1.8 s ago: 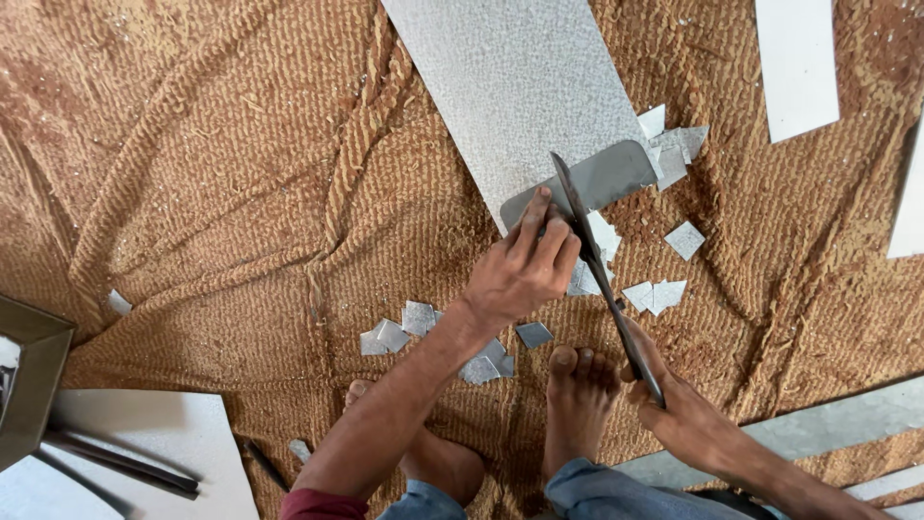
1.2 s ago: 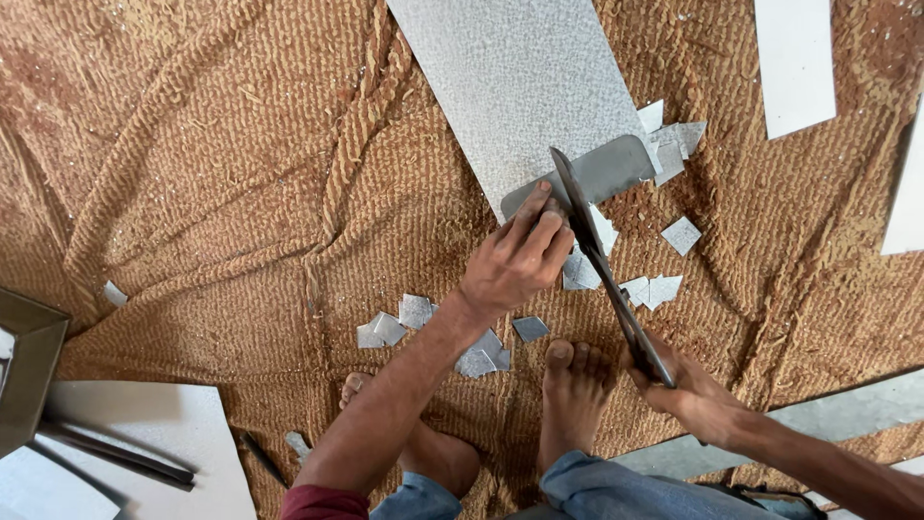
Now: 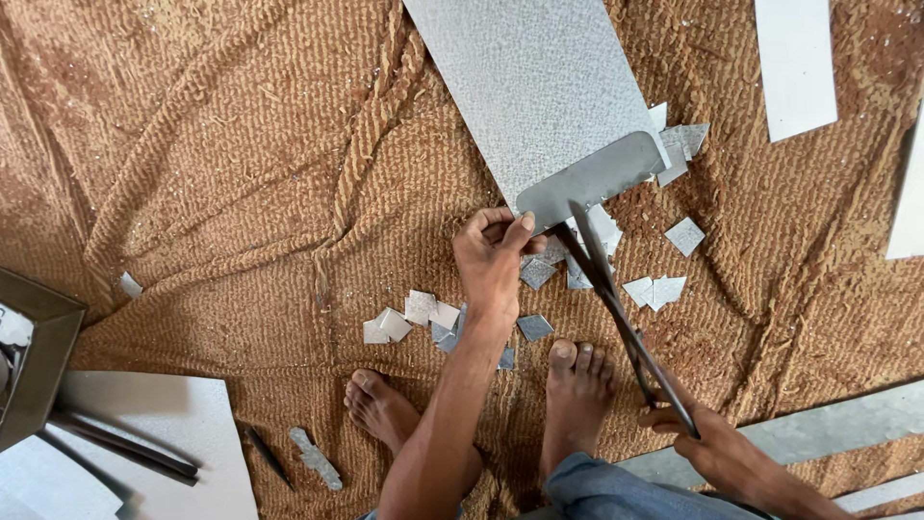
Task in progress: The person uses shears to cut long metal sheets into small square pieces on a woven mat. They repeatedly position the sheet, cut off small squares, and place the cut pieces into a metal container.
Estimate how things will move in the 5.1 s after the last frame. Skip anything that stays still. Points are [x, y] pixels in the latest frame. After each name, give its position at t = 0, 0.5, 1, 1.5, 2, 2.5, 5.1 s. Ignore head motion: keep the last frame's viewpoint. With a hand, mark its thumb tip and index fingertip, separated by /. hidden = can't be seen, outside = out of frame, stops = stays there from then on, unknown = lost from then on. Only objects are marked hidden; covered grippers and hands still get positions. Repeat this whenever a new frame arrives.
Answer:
large metal shears: [614, 306] [601, 293] [603, 296] [600, 290] [656, 344] [618, 381] [618, 381]
long silver metal sheet: [530, 87] [542, 93] [547, 93] [547, 96] [540, 79] [520, 3] outside
dark gray rounded metal template: [589, 181] [605, 180] [609, 181] [608, 181] [581, 155] [533, 149] [383, 176]
left hand: [527, 220]/[517, 215] [544, 224]/[536, 221] [549, 223]/[540, 224] [546, 222]/[539, 222] [520, 200]/[529, 208] [493, 219]/[499, 221] [488, 216]/[466, 180]
right hand: [677, 443]/[648, 364] [661, 425]/[642, 347] [659, 429]/[663, 369] [643, 420]/[639, 386] [691, 443]/[726, 395] [627, 166]/[602, 111] [628, 129]/[624, 109]

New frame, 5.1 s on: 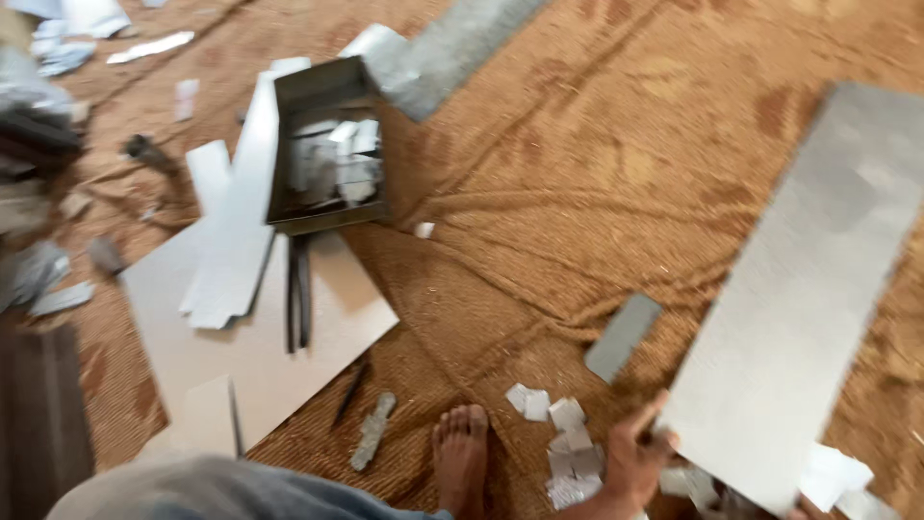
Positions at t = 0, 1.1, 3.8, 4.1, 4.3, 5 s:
long silver metal sheet: [801, 296] [826, 271] [771, 300] [809, 265] [817, 272] [790, 328]
dark gray rounded metal template: [622, 337] [622, 337] [739, 424] [739, 436] [731, 440] [729, 445]
left hand: [680, 431]/[660, 394] [695, 423]/[668, 375] [701, 464]/[728, 435] [680, 434]/[724, 433] [686, 430]/[697, 435] [687, 443]/[695, 440]
right hand: [817, 489]/[820, 475] [788, 495]/[808, 482] unknown

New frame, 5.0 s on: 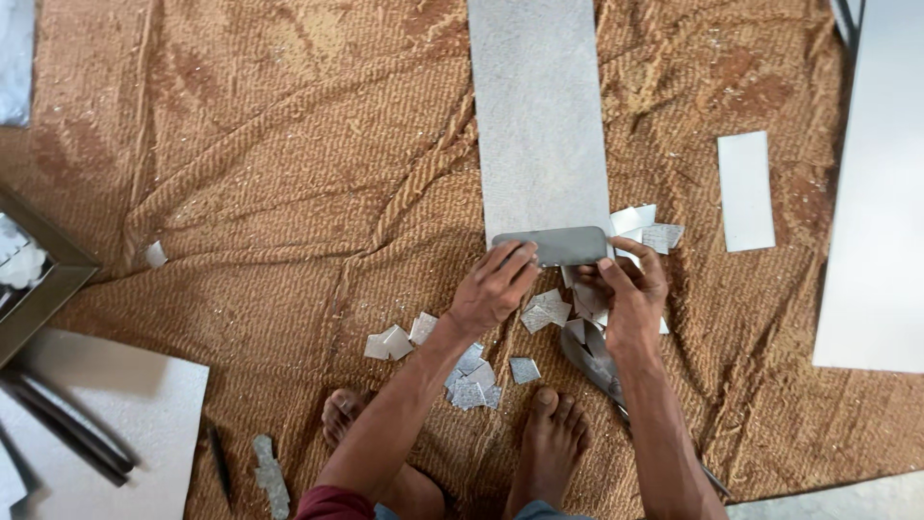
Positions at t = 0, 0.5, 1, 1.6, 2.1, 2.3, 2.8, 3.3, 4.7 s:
large metal shears: [611, 384] [611, 384] [611, 384] [612, 409] [601, 402] [605, 377] [595, 349] [595, 344] [589, 363]
long silver metal sheet: [539, 116] [542, 121] [539, 124] [538, 114] [534, 91] [526, 94] [527, 102] [522, 107] [540, 134]
dark gray rounded metal template: [552, 246] [552, 247] [551, 247] [549, 238] [559, 243] [550, 253] [549, 257] [547, 259] [576, 259]
left hand: [525, 266]/[529, 260] [550, 282]/[543, 259] [544, 266]/[567, 255] [539, 263]/[572, 252] [548, 271]/[582, 261] [547, 277]/[575, 269] [541, 279]/[572, 276] [540, 283]/[571, 277] [553, 289]/[550, 286]
right hand: [604, 264]/[613, 242] [608, 262]/[618, 240] [638, 279]/[640, 255] [616, 516]/[634, 485] [606, 512]/[620, 480] [594, 500]/[610, 445] [588, 465]/[601, 415] [591, 474]/[590, 459] [598, 494]/[588, 468]

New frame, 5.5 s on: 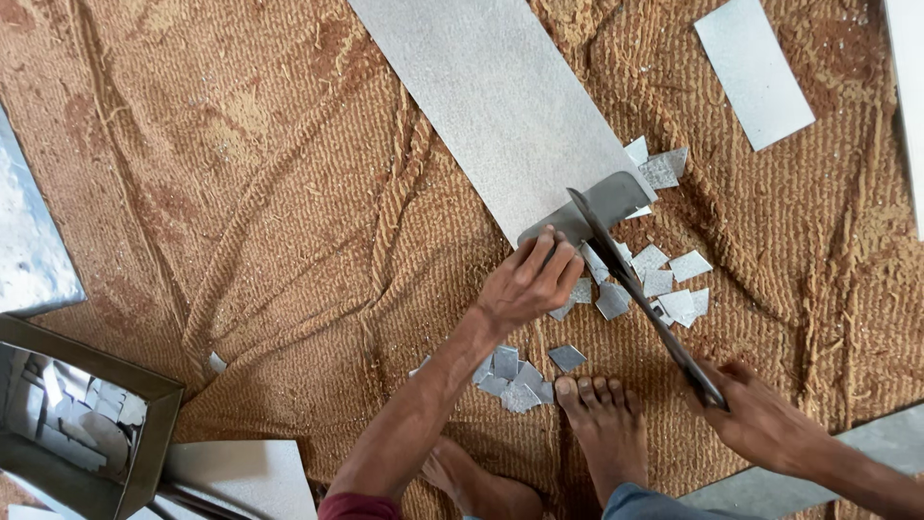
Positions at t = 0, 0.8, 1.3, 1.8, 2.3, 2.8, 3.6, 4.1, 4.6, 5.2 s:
large metal shears: [640, 298] [634, 301] [638, 299] [641, 293] [634, 332] [615, 314] [616, 312] [643, 337] stops
long silver metal sheet: [491, 98] [500, 105] [497, 102] [504, 105] [507, 105] [505, 100] [502, 90] [431, 6] outside outside
dark gray rounded metal template: [583, 214] [597, 207] [596, 205] [594, 211] [603, 207] [604, 203] [603, 201] [544, 185] [520, 186] [362, 249]
left hand: [559, 247]/[559, 250] [577, 252]/[571, 253] [572, 246]/[570, 250] [540, 254]/[533, 253] [552, 250]/[545, 251] [555, 250]/[546, 251] [554, 243]/[547, 245] [500, 208]/[486, 220] [485, 216]/[487, 210] [332, 272]/[342, 272]
right hand: [705, 402]/[695, 381] [696, 431]/[687, 361] [700, 427]/[689, 401] [707, 405]/[697, 392] [699, 429]/[686, 370] [696, 435]/[680, 423] [690, 422]/[673, 396] [669, 335]/[670, 313] [569, 80]/[582, 88] outside

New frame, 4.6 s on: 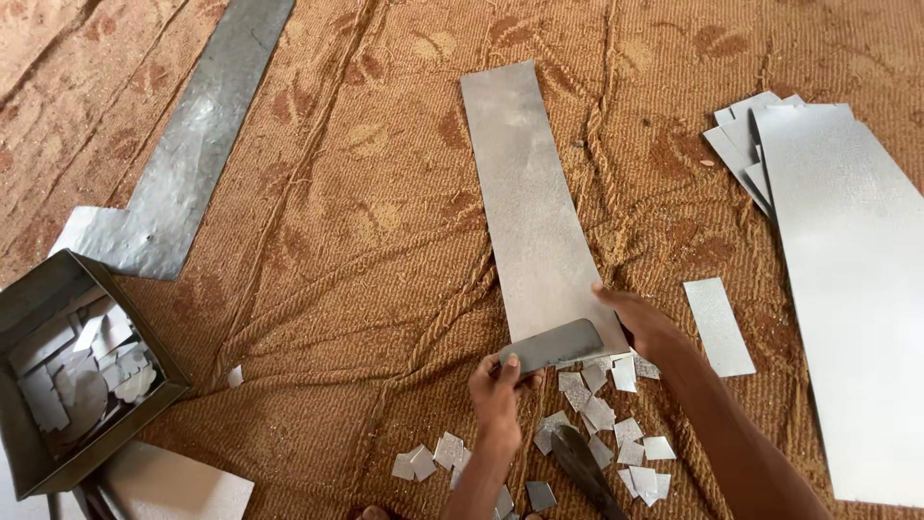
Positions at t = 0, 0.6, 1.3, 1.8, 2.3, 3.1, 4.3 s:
long silver metal sheet: [534, 209] [832, 306] [905, 314] [880, 272] [899, 266] [775, 234] [775, 234]
dark gray rounded metal template: [549, 347] [396, 348] [403, 343] [383, 366] [366, 371] [342, 518] [333, 444]
small rectangular silver metal piece: [719, 326] [719, 326] [719, 326] [719, 326] [719, 326] [718, 326] [76, 330]
left hand: [515, 357]/[516, 356] [365, 355]/[371, 359] [374, 339]/[377, 336] [353, 361]/[356, 359] [335, 366]/[337, 360] [313, 485]/[316, 479] outside
right hand: [601, 296]/[607, 306] [889, 390]/[844, 395] outside [791, 411]/[851, 383] [853, 413]/[865, 389] [716, 368]/[775, 331] [340, 444]/[330, 425]

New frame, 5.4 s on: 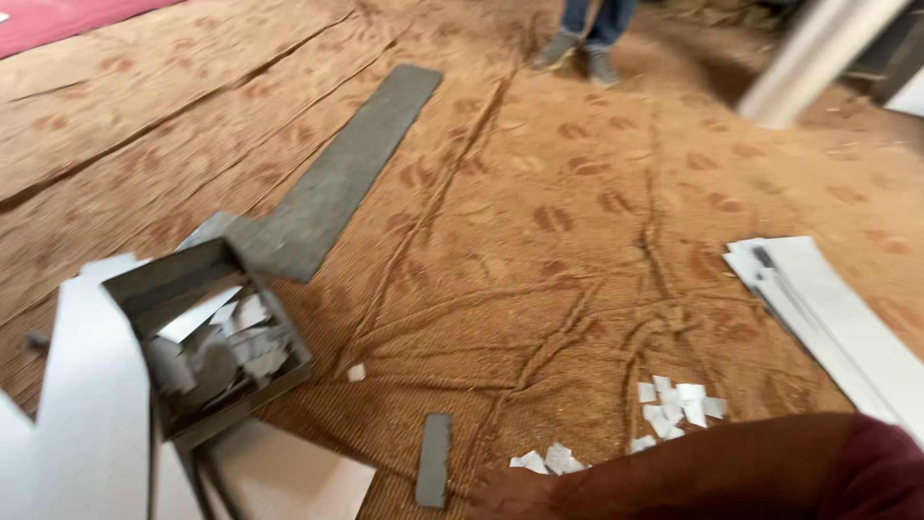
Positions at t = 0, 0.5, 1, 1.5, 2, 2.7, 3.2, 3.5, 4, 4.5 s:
right hand: outside/[483, 512] [536, 437]/[533, 433] [498, 454]/[493, 460] [457, 441]/[449, 436] outside outside outside outside outside outside

